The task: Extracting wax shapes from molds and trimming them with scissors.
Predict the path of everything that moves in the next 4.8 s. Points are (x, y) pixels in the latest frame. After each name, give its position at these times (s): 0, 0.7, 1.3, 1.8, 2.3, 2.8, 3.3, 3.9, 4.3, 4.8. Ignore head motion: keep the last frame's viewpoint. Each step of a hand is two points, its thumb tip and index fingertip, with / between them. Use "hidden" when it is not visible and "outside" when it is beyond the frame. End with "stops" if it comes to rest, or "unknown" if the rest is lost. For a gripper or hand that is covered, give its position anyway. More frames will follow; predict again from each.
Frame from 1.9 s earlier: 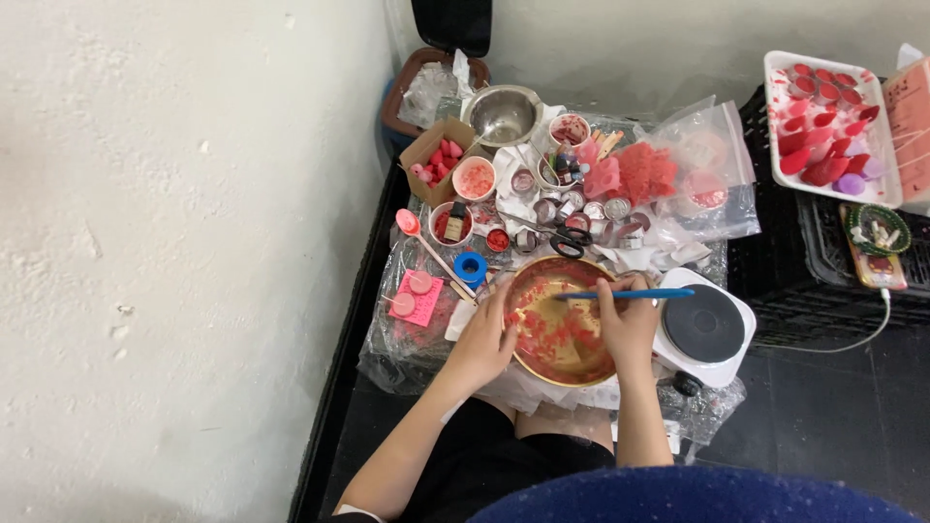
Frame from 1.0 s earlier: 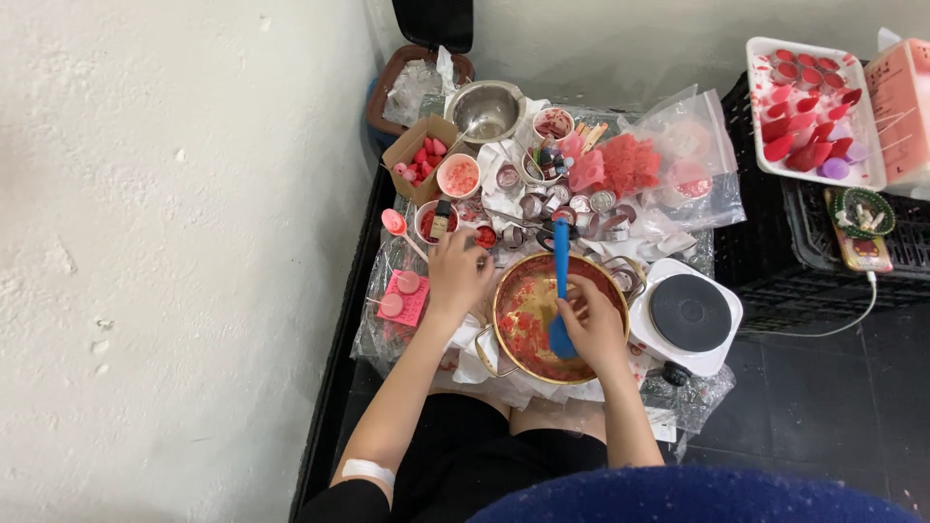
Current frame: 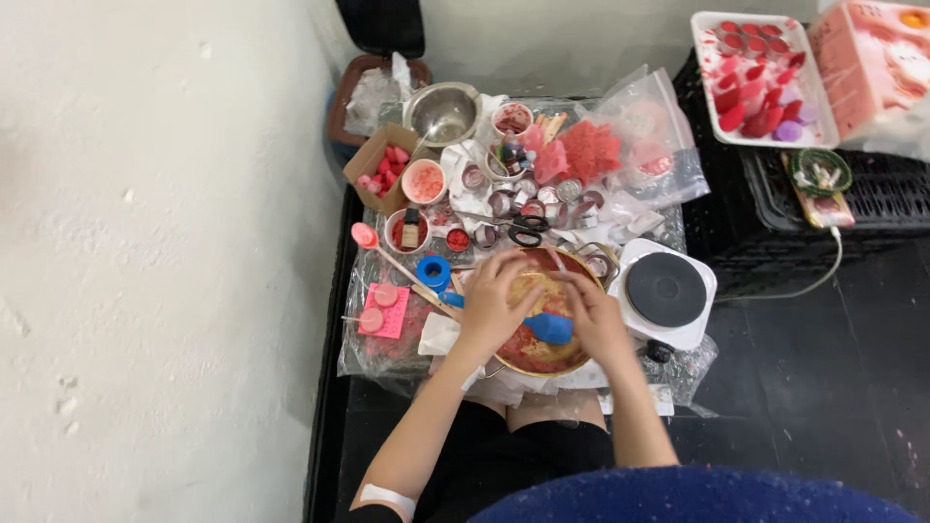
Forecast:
gold pot with red wax residue: (546, 309) (535, 308) (537, 302) (533, 301) (529, 297) (532, 289) (526, 293) stops
left hand: (541, 285)/(530, 262) (482, 287)/(478, 249) (482, 277)/(491, 245) (501, 277)/(494, 244) (488, 268)/(484, 245) (484, 266)/(481, 244) (482, 261)/(480, 238) (492, 264)/(487, 229) stops
right hand: (565, 286)/(556, 274) (587, 285)/(595, 289) (552, 271)/(552, 268) (575, 273)/(572, 271) (541, 266)/(546, 251) (541, 250)/(536, 245) (545, 261)/(543, 253) (520, 256)/(513, 246) (530, 257)/(528, 252) (519, 253)/(516, 244)

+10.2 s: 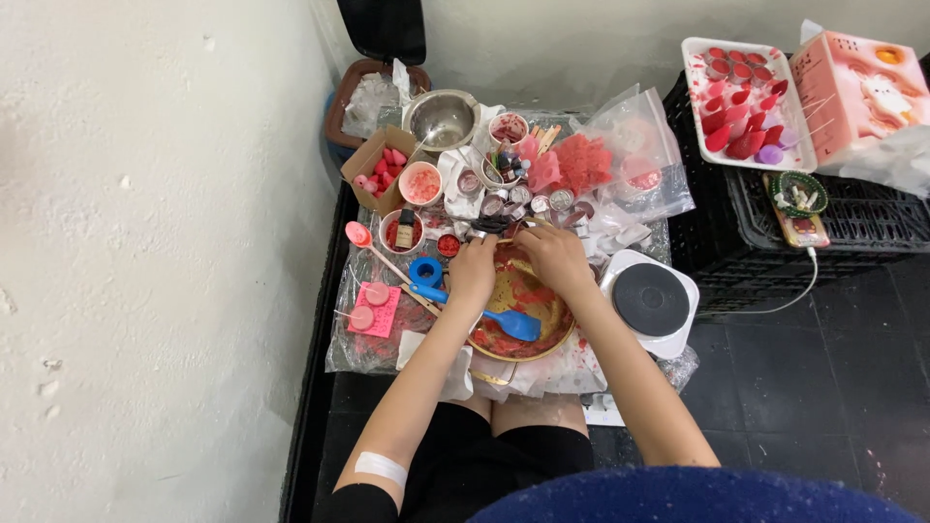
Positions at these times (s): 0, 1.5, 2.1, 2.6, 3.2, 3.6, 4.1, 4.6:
right hand: (524, 248)/(521, 243) (520, 245)/(520, 242) (533, 246)/(533, 243) (523, 247)/(526, 244) (507, 248)/(507, 244) (502, 251)/(501, 246) (517, 250)/(519, 244) (499, 252)/(501, 246)

